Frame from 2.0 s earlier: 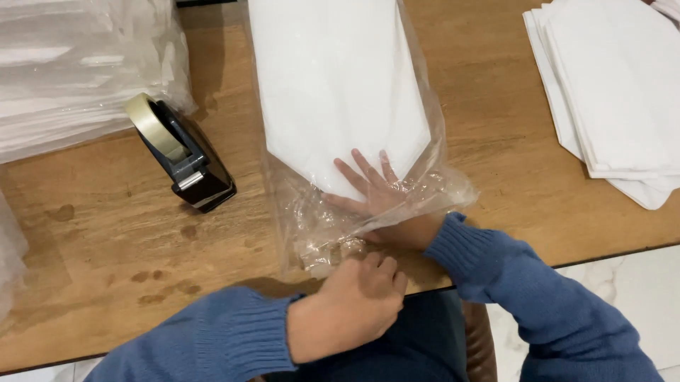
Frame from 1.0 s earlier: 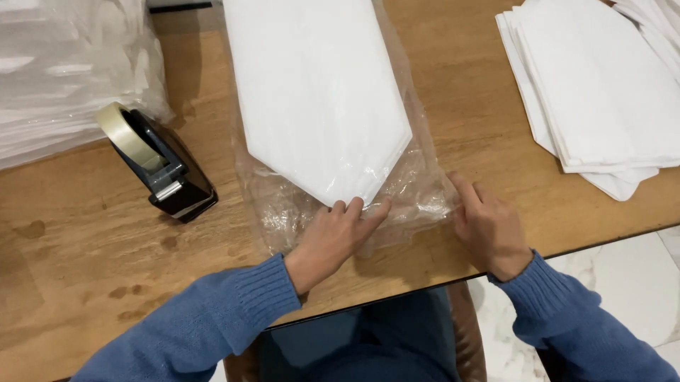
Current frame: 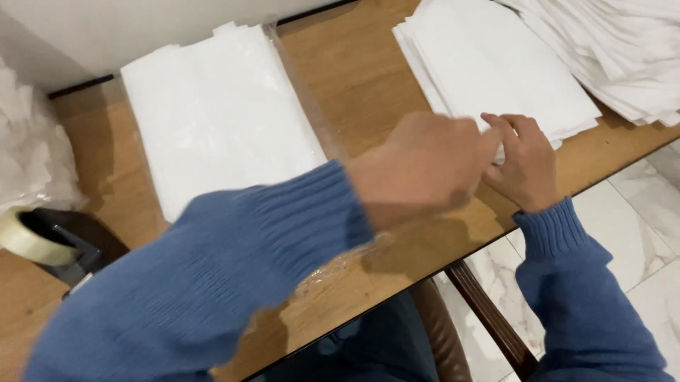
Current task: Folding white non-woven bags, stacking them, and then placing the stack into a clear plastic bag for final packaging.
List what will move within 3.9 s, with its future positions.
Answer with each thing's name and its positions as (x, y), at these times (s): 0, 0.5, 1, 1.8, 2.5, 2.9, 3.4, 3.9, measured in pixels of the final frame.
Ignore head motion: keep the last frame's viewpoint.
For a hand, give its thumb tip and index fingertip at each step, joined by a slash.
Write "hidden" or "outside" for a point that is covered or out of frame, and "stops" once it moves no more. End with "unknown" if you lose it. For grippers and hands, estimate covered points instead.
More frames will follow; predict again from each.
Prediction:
white non-woven bag: (494, 64) (504, 74) (553, 36) (234, 142) (240, 144) (240, 144) (240, 144) hidden
white non-woven bag: hidden hidden hidden (485, 73) (485, 73) (494, 69) (326, 63) (221, 149)
left hand: (463, 176)/(476, 145) (456, 140)/(470, 134) (405, 18)/(422, 38) (236, 269)/(230, 220) (415, 163)/(404, 148) (484, 138)/(489, 128) (239, 109)/(254, 138) (218, 229)/(220, 213)
right hand: (473, 152)/(483, 122) (495, 159)/(492, 144) (597, 117)/outside (271, 198)/(263, 175) (458, 166)/(480, 130) (524, 145)/(527, 129) (404, 127)/(388, 63) (260, 209)/(258, 158)

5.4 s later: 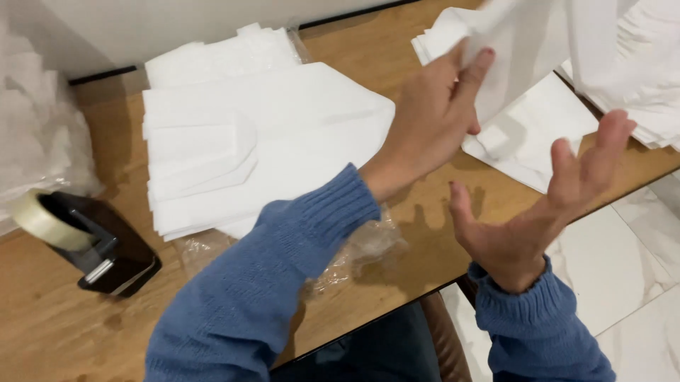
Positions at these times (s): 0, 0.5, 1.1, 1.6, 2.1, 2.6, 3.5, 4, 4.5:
white non-woven bag: (552, 48) (217, 121) (249, 137) (266, 137) (266, 137) hidden hidden hidden hidden
white non-woven bag: hidden (475, 97) (475, 97) (509, 92) (624, 88) (268, 88) (266, 138) stops
white non-woven bag: hidden hidden hidden hidden hidden (500, 102) (500, 102) (523, 151) (373, 86)
left hand: (482, 64)/(484, 94) (144, 186)/(189, 196) (287, 229)/(276, 199) (445, 197)/(457, 173) (533, 68)/(507, 80) (205, 165)/(223, 175) (306, 189)/(292, 174) (408, 200)/(395, 181) unknown
right hand: (460, 169)/(555, 140) (313, 173)/(276, 146) (324, 186)/(325, 142) (490, 176)/(489, 162) (507, 238)/(518, 241) (317, 159)/(302, 117) (449, 140)/(475, 98) (468, 170)/(475, 139) (443, 167)/(414, 150)

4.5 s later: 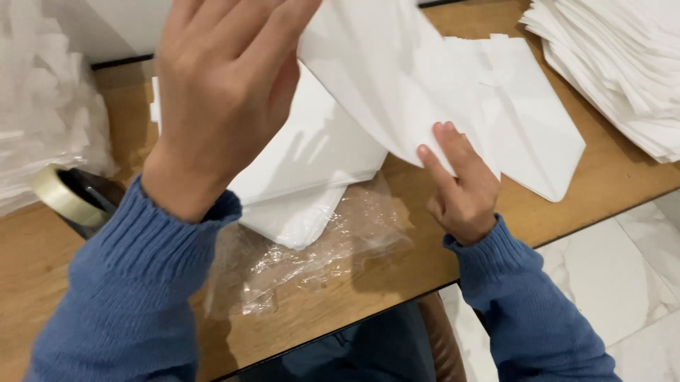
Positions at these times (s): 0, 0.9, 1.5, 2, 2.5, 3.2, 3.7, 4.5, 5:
white non-woven bag: (388, 80) (275, 124) (275, 124) hidden hidden hidden hidden hidden hidden
white non-woven bag: (521, 111) (521, 111) (514, 123) (335, 67) (292, 118) (241, 148) (241, 148) (241, 148) hidden
white non-woven bag: hidden hidden hidden hidden hidden outside outside (544, 11) (275, 111)
right hand: (451, 164)/(424, 146) (438, 120)/(453, 92) (481, 152)/(487, 127) (413, 137)/(389, 119) (326, 185)/(306, 167) (490, 97)/(495, 73) (647, 42)/(677, 12) (657, 26)/outside (359, 128)/(331, 116)

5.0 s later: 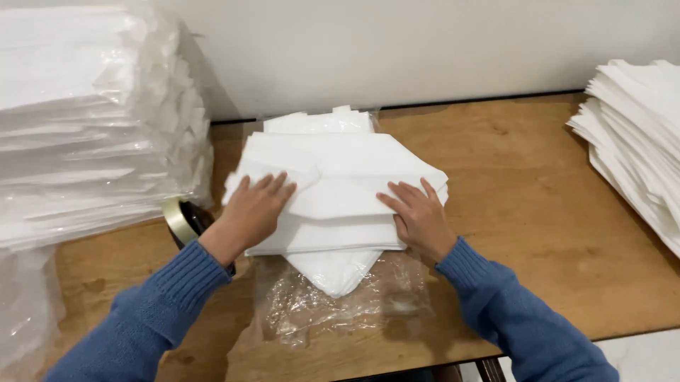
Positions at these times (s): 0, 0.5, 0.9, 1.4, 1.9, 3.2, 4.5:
white non-woven bag: outside outside outside outside (602, 134) (330, 175) (330, 175)
white non-woven bag: hidden hidden hidden hidden outside outside (530, 129)
left hand: (277, 208)/(296, 184) (414, 180)/(402, 158) (577, 175)/(597, 154) (608, 180)/(643, 157) (507, 107)/(537, 92) (517, 174)/(520, 156) (475, 102)/(498, 87)
right hand: (398, 209)/(378, 196) (423, 212)/(425, 191) (639, 169)/(662, 151) (650, 181)/outside (634, 193)/(624, 157) (534, 186)/(545, 167) (610, 197)/(588, 171)

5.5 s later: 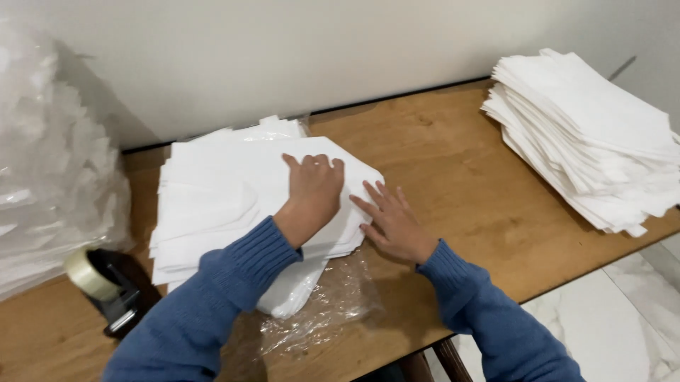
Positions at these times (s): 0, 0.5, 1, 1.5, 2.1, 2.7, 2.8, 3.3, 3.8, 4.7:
white non-woven bag: (590, 101) (590, 101) (585, 146) (519, 120) (276, 199) hidden hidden hidden hidden hidden
stack of white non-woven bags: hidden hidden hidden hidden hidden (276, 204) (278, 205) (272, 224) (331, 200) (457, 199)
left hand: (328, 191)/(330, 168) (502, 166)/(506, 153) (506, 151)/(536, 118) (484, 103)/(509, 92) (249, 271)/(257, 230) (180, 197)/(142, 202) (189, 204)/(158, 208) (189, 225)/(164, 225) (236, 211)/(218, 199) (370, 202)/(369, 188)
right hand: (364, 227)/(353, 199) (542, 158)/(560, 127) (566, 189)/(593, 156) (586, 188)/(567, 158) (332, 247)/(318, 232) (376, 167)/(389, 170) (369, 175)/(382, 176) (359, 203)/(374, 195) (437, 194)/(443, 177) (548, 245)/(562, 220)

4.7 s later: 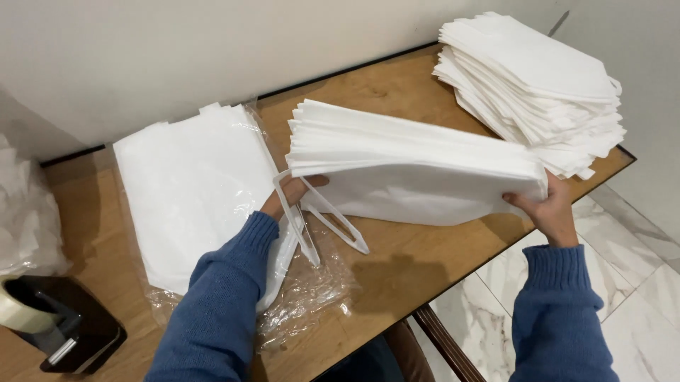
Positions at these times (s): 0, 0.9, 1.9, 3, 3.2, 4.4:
stack of white non-woven bags: (414, 164) (409, 185) (395, 214) (435, 192) (458, 153) (386, 263)
left hand: (327, 180)/(326, 166) (328, 187)/(329, 185) (344, 202)/(331, 202) (328, 234)/(344, 188) (339, 148)/(332, 112) (339, 307)/(335, 311)
right hand: (506, 197)/(517, 171) (489, 180)/(492, 164) (386, 258)/(358, 231) (508, 220)/(492, 154) (527, 230)/(540, 156) (482, 274)/(488, 260)

